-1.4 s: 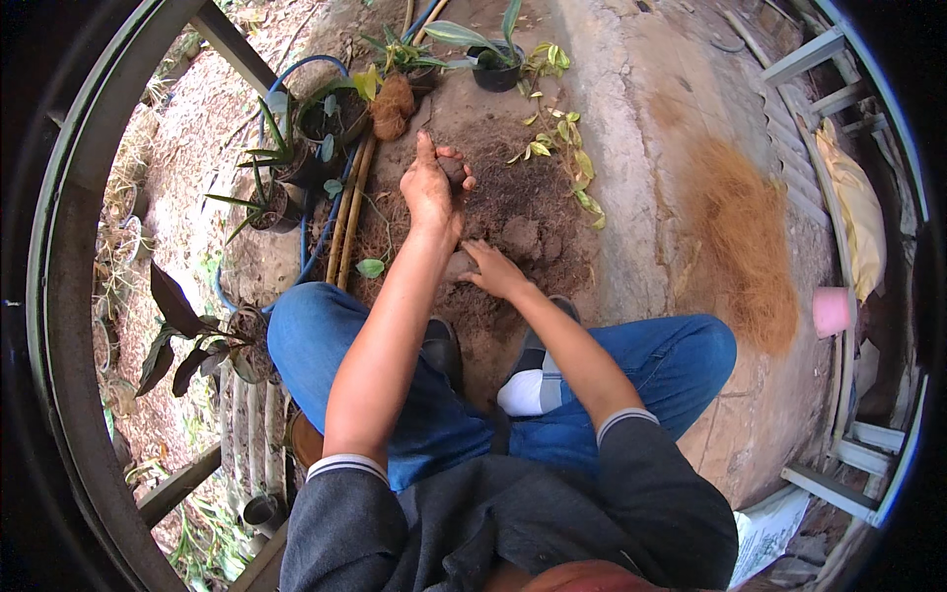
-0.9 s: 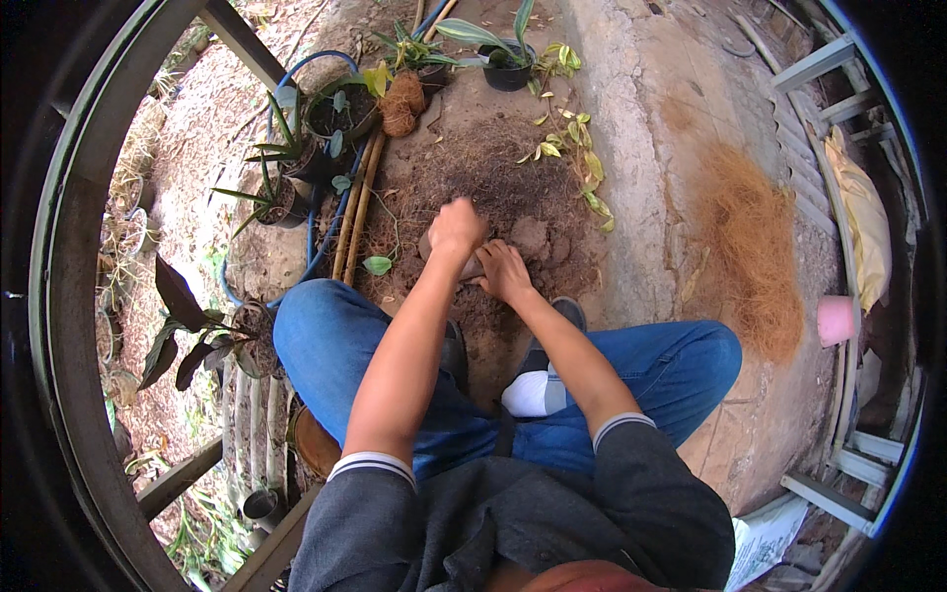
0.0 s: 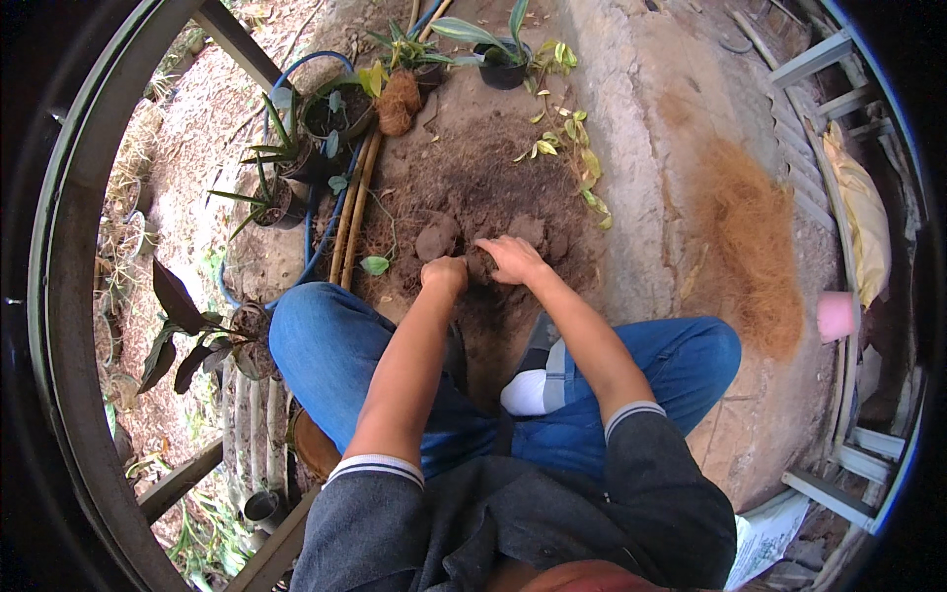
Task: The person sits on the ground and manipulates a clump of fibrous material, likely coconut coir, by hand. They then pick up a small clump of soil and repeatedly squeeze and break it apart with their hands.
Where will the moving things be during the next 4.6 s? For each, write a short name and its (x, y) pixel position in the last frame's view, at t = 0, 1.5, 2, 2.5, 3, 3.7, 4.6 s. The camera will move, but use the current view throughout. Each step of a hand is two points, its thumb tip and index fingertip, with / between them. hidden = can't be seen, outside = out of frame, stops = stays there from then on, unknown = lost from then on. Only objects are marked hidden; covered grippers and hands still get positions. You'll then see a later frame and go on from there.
damp brown soil clump: (478, 263) (468, 267) (471, 263) (488, 243) (486, 240) (495, 247) (497, 238)
left hand: (457, 278)/(460, 270) (454, 276)/(457, 260) (455, 269)/(463, 247) (493, 270)/(465, 240) (495, 262)/(467, 235) (485, 269)/(468, 237) (507, 268)/(480, 224)
right hand: (500, 269)/(484, 249) (477, 272)/(469, 250) (481, 266)/(476, 247) (497, 244)/(494, 231) (489, 249)/(494, 234) (507, 238)/(515, 230) (507, 234)/(508, 223)

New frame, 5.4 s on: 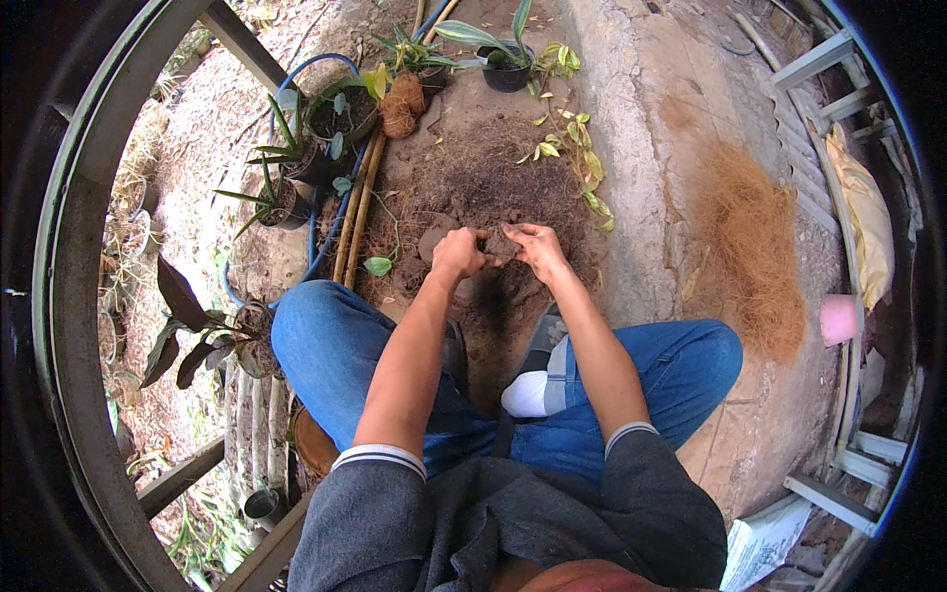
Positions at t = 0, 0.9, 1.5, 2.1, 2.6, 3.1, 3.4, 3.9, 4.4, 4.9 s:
damp brown soil clump: (499, 244) (503, 242) (513, 239) (522, 236) (519, 232) (559, 217) (565, 210) (552, 200) stops
left hand: (498, 266)/(484, 238) (504, 261)/(486, 240) (490, 248)/(465, 233) (485, 282)/(464, 264) (481, 238)/(466, 242) (511, 183)/(517, 201) (494, 180)/(506, 200) (486, 180)/(499, 200) (483, 180)/(507, 207) (489, 189)/(504, 208)
right hand: (505, 229)/(503, 230) (502, 236)/(500, 229) (555, 213)/(556, 212) (525, 219)/(518, 219) (533, 203)/(523, 213) (574, 185)/(563, 198) (590, 181)/(565, 187) (572, 176)/(553, 183) (576, 176)/(547, 173) (566, 172)/(549, 186)

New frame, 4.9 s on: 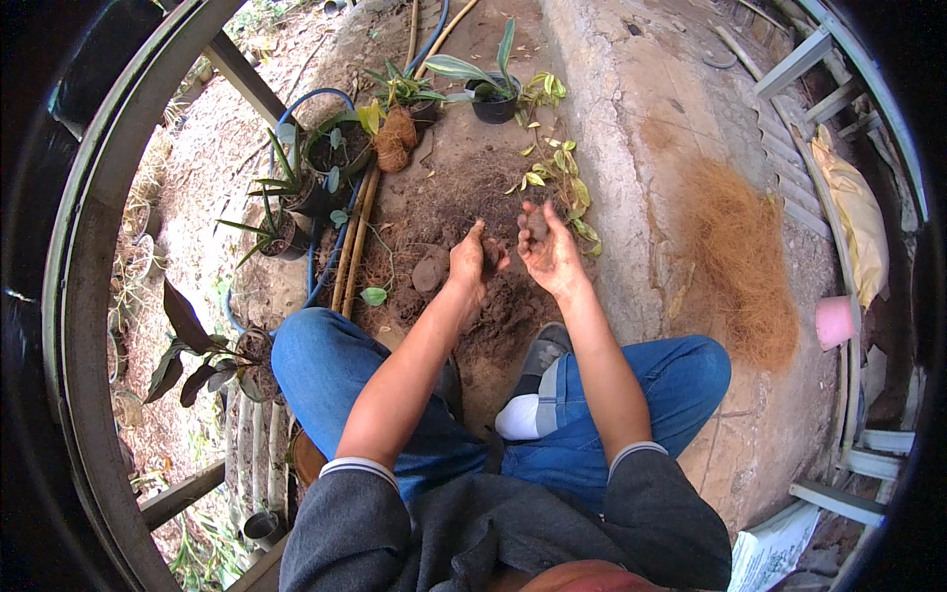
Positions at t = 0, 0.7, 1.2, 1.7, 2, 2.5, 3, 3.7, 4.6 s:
damp brown soil clump: (537, 223) (529, 237) (538, 244) (514, 244) (521, 251) (519, 253) (515, 247) (534, 245) (529, 261)
small dark soil lump: (490, 253) (489, 256) (487, 256) (484, 257) (493, 258) (493, 259) (494, 261) (498, 272) (492, 274)
left hand: (476, 220)/(491, 238) (486, 232)/(496, 235) (506, 230)/(502, 234) (475, 227)/(488, 241) (492, 229)/(501, 244) (494, 231)/(498, 238) (501, 231)/(501, 237) (507, 244)/(511, 246) (512, 250)/(507, 256)
right hand: (548, 201)/(531, 214) (539, 210)/(525, 208) (549, 214)/(539, 232) (524, 222)/(509, 217) (514, 228)/(506, 229) (513, 234)/(509, 239) (505, 241)/(514, 244) (513, 248)/(510, 240) (523, 251)/(518, 249)

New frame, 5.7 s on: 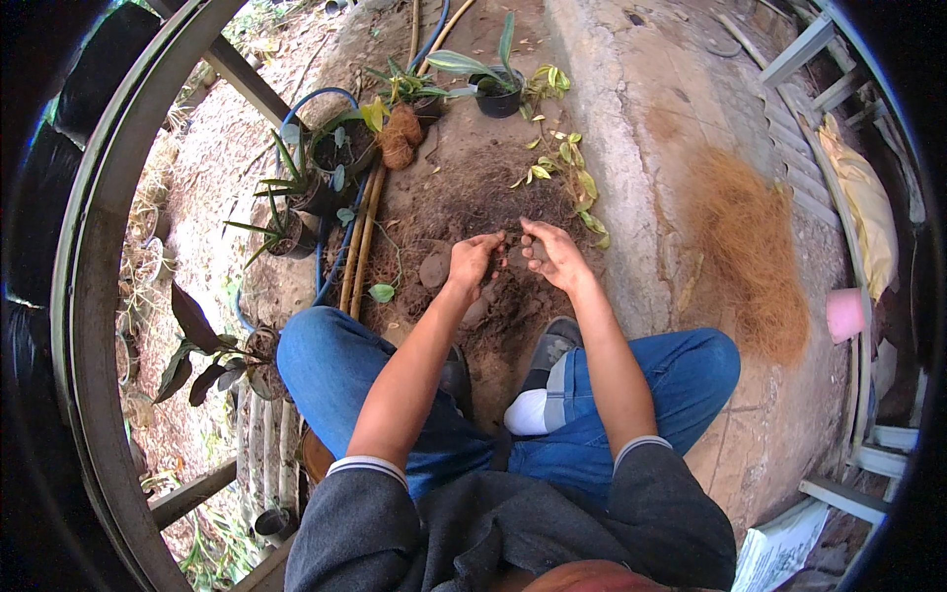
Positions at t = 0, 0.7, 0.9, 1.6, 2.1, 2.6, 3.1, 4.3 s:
damp brown soil clump: (536, 252) (502, 251) (517, 246) (516, 252) (527, 249) (500, 241) hidden (529, 240)
left hand: (500, 234)/(502, 242) (486, 225)/(500, 231) (500, 225)/(503, 214) (509, 225)/(500, 215) (516, 218)/(475, 184) (483, 198)/(506, 201) (529, 208)/(502, 187) (512, 195)/(533, 197)
right hand: (529, 216)/(527, 231) (514, 222)/(494, 208) (524, 225)/(516, 195) (546, 223)/(526, 216) (541, 203)/(501, 217) (541, 205)/(504, 183) (552, 201)/(523, 189) (548, 201)/(516, 198)

